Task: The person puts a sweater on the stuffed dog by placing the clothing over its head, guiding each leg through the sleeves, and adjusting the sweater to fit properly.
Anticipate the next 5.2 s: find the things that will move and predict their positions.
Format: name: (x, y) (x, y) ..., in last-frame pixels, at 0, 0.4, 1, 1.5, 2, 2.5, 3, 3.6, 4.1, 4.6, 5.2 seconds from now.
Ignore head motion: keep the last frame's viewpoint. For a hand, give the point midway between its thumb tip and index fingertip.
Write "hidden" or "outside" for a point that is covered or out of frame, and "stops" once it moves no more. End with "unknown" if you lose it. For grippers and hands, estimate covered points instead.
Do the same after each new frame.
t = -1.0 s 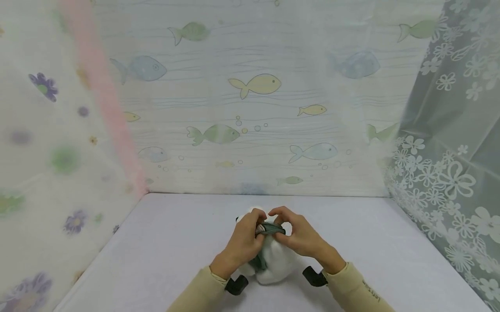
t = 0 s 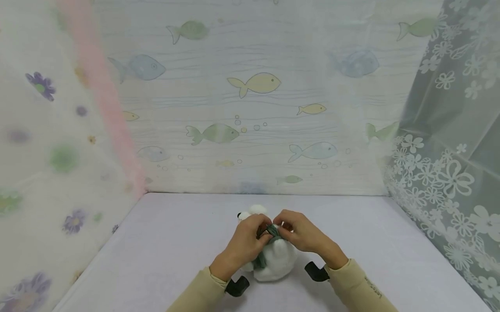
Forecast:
white stuffed dog: (273, 248) (274, 243) (272, 244) (263, 227) (263, 228) (264, 228) (268, 229) (274, 229) (268, 216) (268, 220) (270, 221)
left hand: (270, 231) (265, 230) (266, 228) (264, 224) (261, 224) (257, 219) (259, 226) (261, 230) (257, 227) (255, 220) (252, 220)
right hand: (273, 228) (280, 220) (273, 224) (272, 223) (269, 226) (277, 226) (273, 217) (280, 227) (273, 227) (279, 221) (283, 219)

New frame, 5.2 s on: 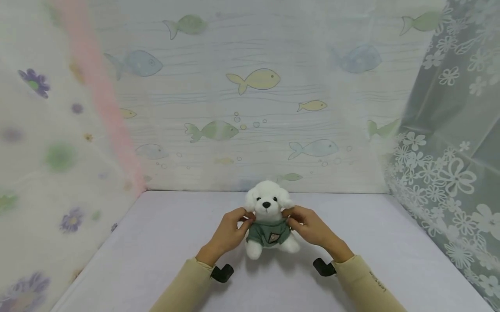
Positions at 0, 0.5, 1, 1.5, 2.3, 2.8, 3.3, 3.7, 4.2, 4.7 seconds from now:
white stuffed dog: (270, 220) (272, 222) (268, 221) (262, 220) (262, 219) (262, 219) (256, 218) (253, 219) (256, 220) (268, 215)
small green sweater: (269, 233) (272, 234) (268, 230) (260, 226) (259, 224) (259, 224) (253, 221) (251, 225) (253, 223) (265, 220)
left hand: (252, 219) (254, 224) (249, 217) (252, 223) (247, 234) (240, 237) (250, 224) (248, 226) (249, 222) (258, 215)
right hand: (283, 218) (285, 215) (283, 218) (273, 219) (269, 221) (269, 220) (262, 222) (263, 218) (260, 217) (272, 213)

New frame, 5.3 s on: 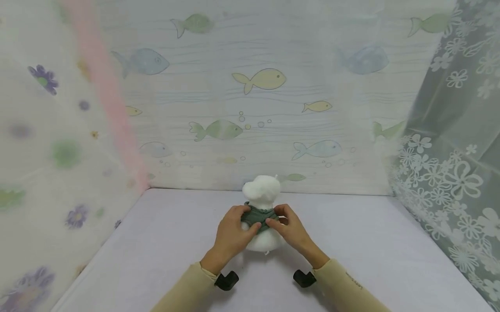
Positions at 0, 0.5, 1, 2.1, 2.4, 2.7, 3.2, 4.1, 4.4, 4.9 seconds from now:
small green sweater: (260, 219) (268, 221) (269, 221) (271, 222) (270, 222) (270, 226) (269, 221) (270, 223) (269, 222) (269, 218)
left hand: (253, 216) (259, 215) (255, 216) (258, 235) (257, 233) (253, 241) (254, 235) (259, 213) stops
right hand: (267, 215) (275, 215) (273, 223) (280, 234) (282, 232) (285, 240) (281, 233) (279, 214) (275, 213) (277, 209)

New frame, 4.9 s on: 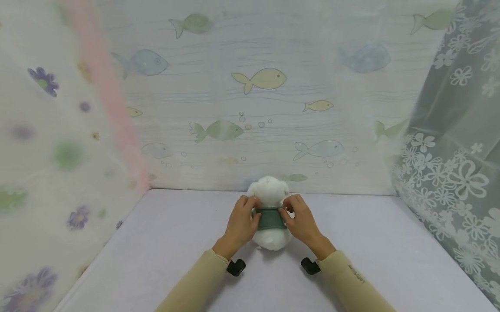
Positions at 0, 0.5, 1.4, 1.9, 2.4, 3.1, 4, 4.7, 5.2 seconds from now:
small green sweater: (270, 218) (271, 219) (271, 218) (273, 220) (272, 218) (278, 218) (269, 226) (268, 228) (264, 229)
left hand: (260, 213) (259, 235) (262, 220) (269, 228) (257, 220) (261, 236) (254, 202) (252, 204) (258, 210)
right hand: (278, 210) (281, 234) (274, 214) (277, 211) (274, 216) (280, 210) (272, 200) (278, 206) (278, 209)

